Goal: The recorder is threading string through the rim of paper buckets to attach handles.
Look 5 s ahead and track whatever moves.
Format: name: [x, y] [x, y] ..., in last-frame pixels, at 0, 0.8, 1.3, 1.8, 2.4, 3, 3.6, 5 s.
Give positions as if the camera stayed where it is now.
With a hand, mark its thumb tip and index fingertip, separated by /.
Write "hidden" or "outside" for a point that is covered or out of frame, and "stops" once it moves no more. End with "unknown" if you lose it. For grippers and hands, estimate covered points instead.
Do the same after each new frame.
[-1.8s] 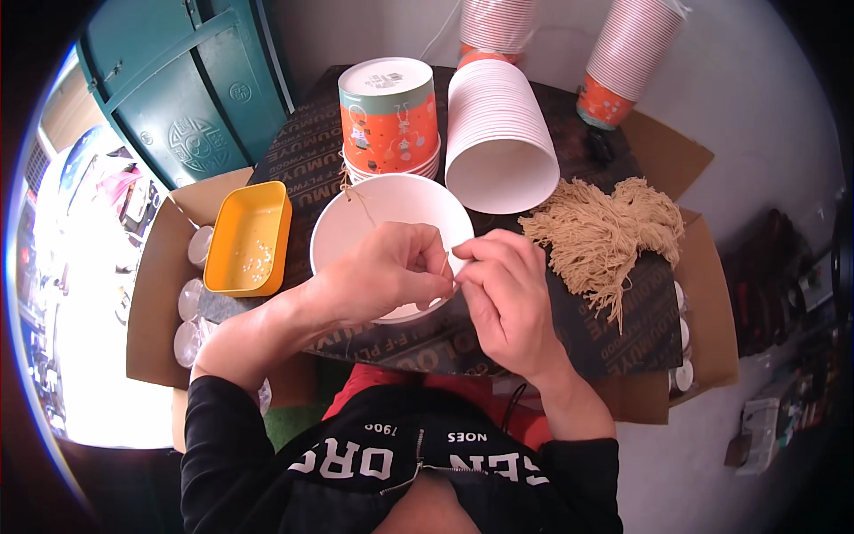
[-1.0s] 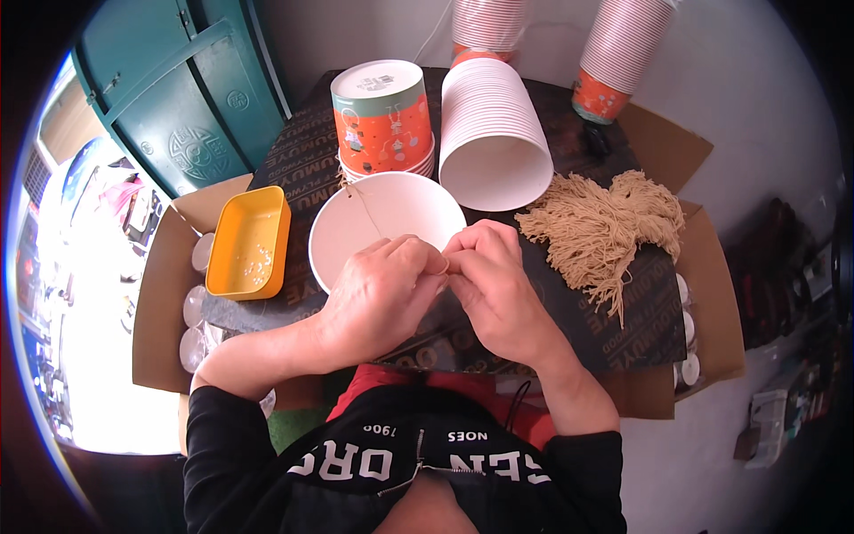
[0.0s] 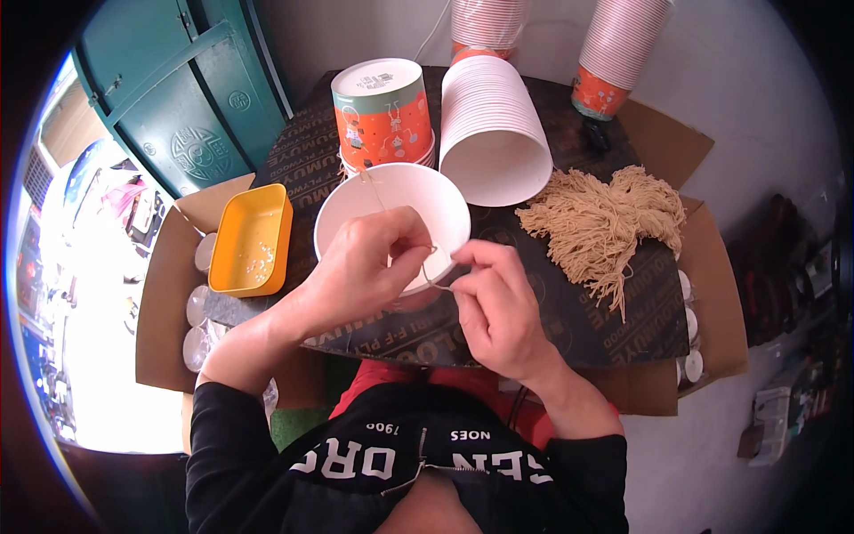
orange paper bucket: [392, 230] [404, 242] [407, 243] [412, 249] [418, 262] [436, 248] [213, 87] [389, 129]
piece of tan string: [426, 271] [438, 270] [446, 286] [448, 287] [485, 289] [485, 272] [284, 137] hidden
left hand: [416, 252]/[413, 252] [423, 308]/[427, 306] [426, 297]/[432, 297] [430, 312]/[440, 306] [408, 303]/[414, 313] [367, 242]/[338, 213] [261, 49]/[258, 54] [347, 302]/[350, 305]
right hand: [460, 292]/[461, 288] [454, 292]/[458, 283] [447, 309]/[452, 304] [454, 308]/[455, 313] [487, 308]/[495, 313] [466, 325]/[473, 327] [537, 301]/[530, 294] [532, 314]/[529, 315]

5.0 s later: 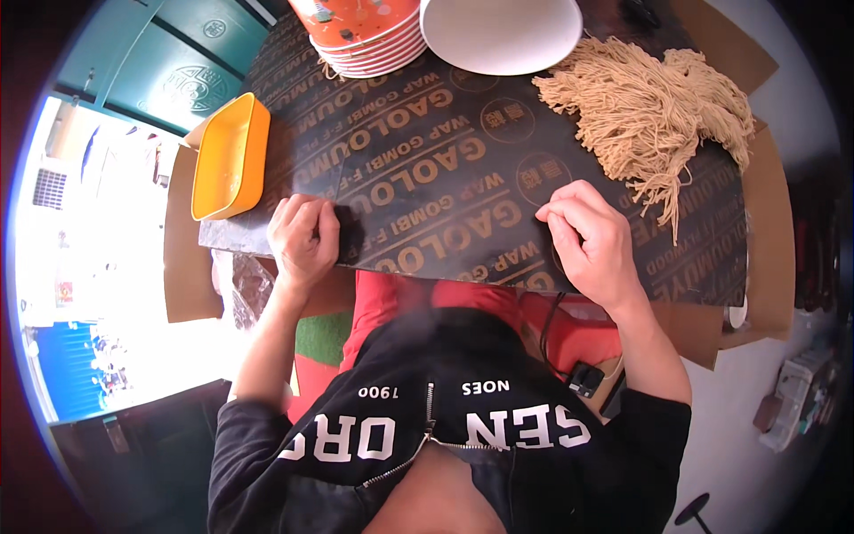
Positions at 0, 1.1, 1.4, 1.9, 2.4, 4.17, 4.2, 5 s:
orange paper bucket: [500, 27] [500, 27] [500, 27] [500, 27] [499, 28] [356, 134] [360, 133] [409, 125]
left hand: [327, 204]/[329, 207] [355, 202]/[351, 197] [355, 205]/[351, 198] [364, 172]/[356, 177] [439, 45]/[423, 45] [331, 222]/[323, 203] [334, 226]/[327, 206] [353, 202]/[355, 189]
right hand: [554, 216]/[549, 216] [575, 205]/[571, 210] [570, 214]/[567, 218] [573, 157]/[572, 141] [568, 32]/[583, 31] [708, 192]/[705, 191] [709, 201]/[708, 197] [646, 202]/[646, 202]

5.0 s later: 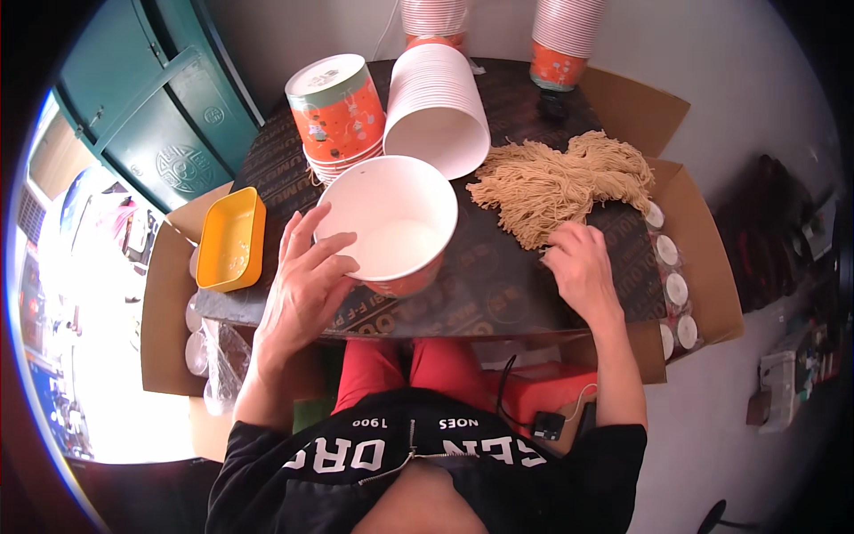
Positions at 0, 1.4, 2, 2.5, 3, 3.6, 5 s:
orange paper bucket: [388, 224] [358, 236] [364, 229] [364, 233] [374, 237] [353, 254] [359, 246]
piece of tan string: hidden [468, 279] [475, 270] [465, 273] [457, 263] [421, 252] [432, 239]
left hand: [344, 278]/[349, 268] [372, 262]/[373, 261] [388, 250]/[397, 243] [409, 261]/[422, 252] [420, 258]/[414, 255] [394, 234]/[400, 244] [420, 250]/[416, 253]
right hand: [554, 258]/[554, 259] [430, 275]/[431, 275] [437, 265]/[444, 270] [430, 265]/[435, 268] [433, 260]/[437, 261] [431, 259]/[432, 256] [456, 250]/[441, 246]

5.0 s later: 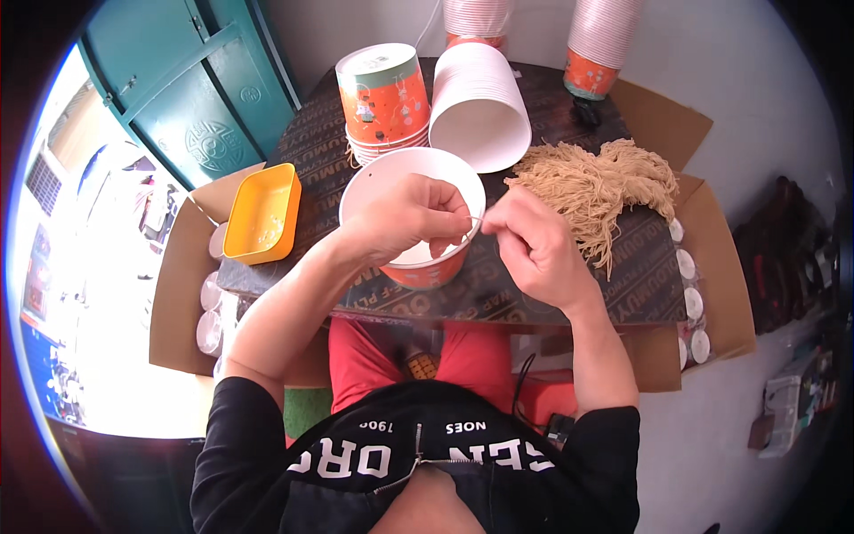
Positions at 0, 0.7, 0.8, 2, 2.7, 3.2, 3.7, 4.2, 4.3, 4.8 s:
orange paper bucket: [414, 216] [423, 209] [427, 209] [426, 212] [426, 212] [429, 213] [427, 211] [430, 211] stops
piece of tan string: [480, 220] [501, 193] [506, 194] [508, 202] [507, 202] [507, 204] [506, 205] [509, 200] [500, 190] [501, 198]
left hand: [467, 230]/[463, 234] [476, 209]/[473, 212] [478, 203]/[473, 208] [485, 200]/[480, 206] [483, 204]/[478, 209] [484, 205]/[481, 212] [484, 208]/[481, 214] [483, 215]/[479, 215] [483, 217]/[480, 215] [486, 220]/[484, 222]
right hand: [503, 232]/[490, 226] [511, 226]/[508, 203] [515, 227]/[510, 209] [511, 231]/[505, 225] [511, 230]/[505, 223] [511, 233]/[505, 227] [510, 234]/[503, 228] [522, 225]/[516, 217] [515, 215]/[509, 198] [500, 222]/[503, 215]

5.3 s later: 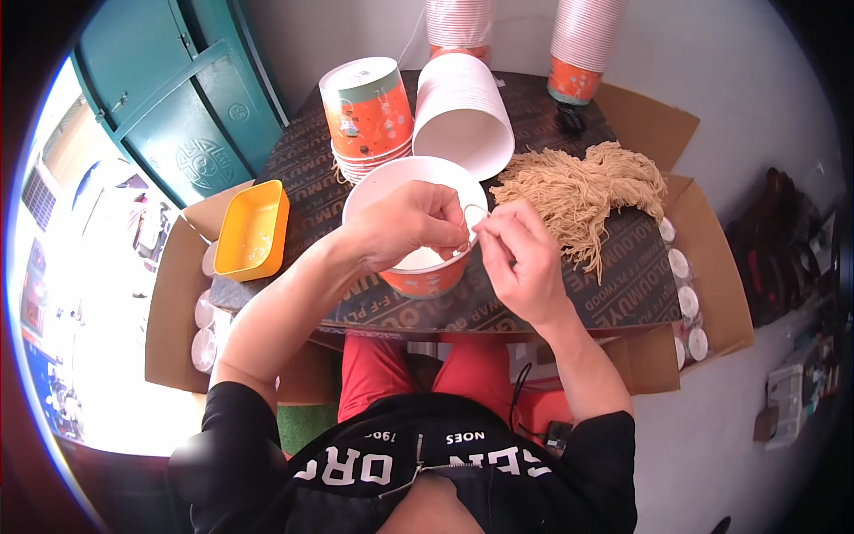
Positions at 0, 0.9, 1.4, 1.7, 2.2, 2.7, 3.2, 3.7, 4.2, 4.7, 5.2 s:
orange paper bucket: [416, 224] [426, 213] [425, 215] [421, 215] [418, 212] [421, 212] [417, 212] [417, 212] [412, 217] [415, 225] [365, 224]
piece of tan string: [480, 210] [465, 228] [460, 244] [462, 257] [463, 257] [462, 250] [465, 259] [468, 259] [485, 287] [499, 259] [502, 201]
left hand: [464, 238]/[457, 237] [452, 241]/[446, 236] [442, 237]/[438, 237] [428, 230]/[427, 234] [433, 244]/[436, 237] [448, 259]/[438, 248] [448, 255]/[442, 247] [441, 254]/[437, 251] [425, 249]/[421, 249] [394, 236]/[402, 242] [349, 265]/[348, 262]
right hand: [484, 238]/[481, 227] [468, 238]/[457, 227] [472, 249]/[477, 245] [470, 273]/[473, 268] [468, 254]/[472, 252] [465, 241]/[457, 250] [473, 248]/[456, 253] [473, 264]/[470, 247] [500, 294]/[508, 297] [521, 262]/[525, 266] [562, 224]/[551, 219]

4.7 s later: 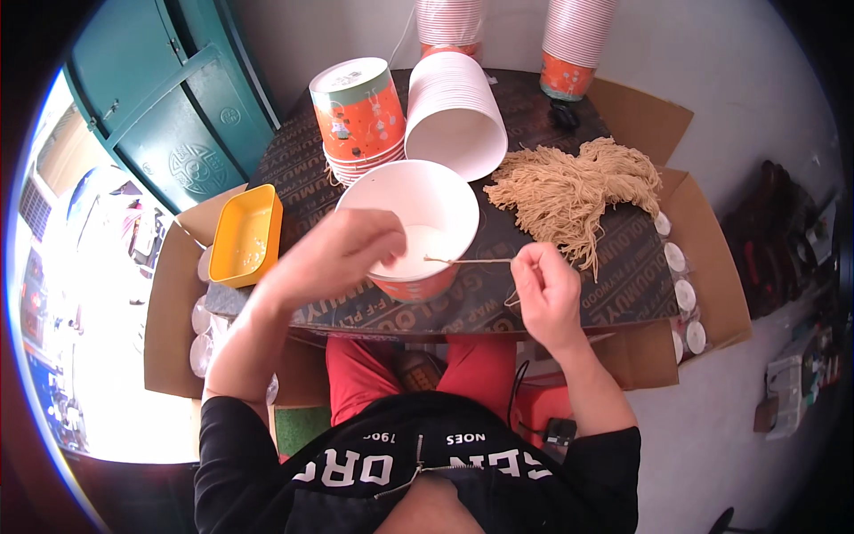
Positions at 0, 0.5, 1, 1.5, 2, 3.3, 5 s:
orange paper bucket: [407, 228] [356, 228] [367, 228] [367, 228] [367, 228] [371, 227] [382, 232]
piece of tan string: [494, 260] [495, 202] [456, 214] [428, 249] [425, 235] [417, 232] [424, 252]
left hand: [385, 240]/[394, 246] [341, 271]/[340, 268] [414, 296]/[422, 266] [427, 338]/[426, 338] [374, 294]/[375, 293] [395, 270]/[403, 268] [416, 261]/[413, 258]
right hand: [516, 262]/[520, 266] [557, 224]/[545, 219] [507, 237]/[500, 230] [459, 285]/[447, 258] [433, 300]/[440, 302] [411, 278]/[420, 279] [435, 254]/[433, 248]

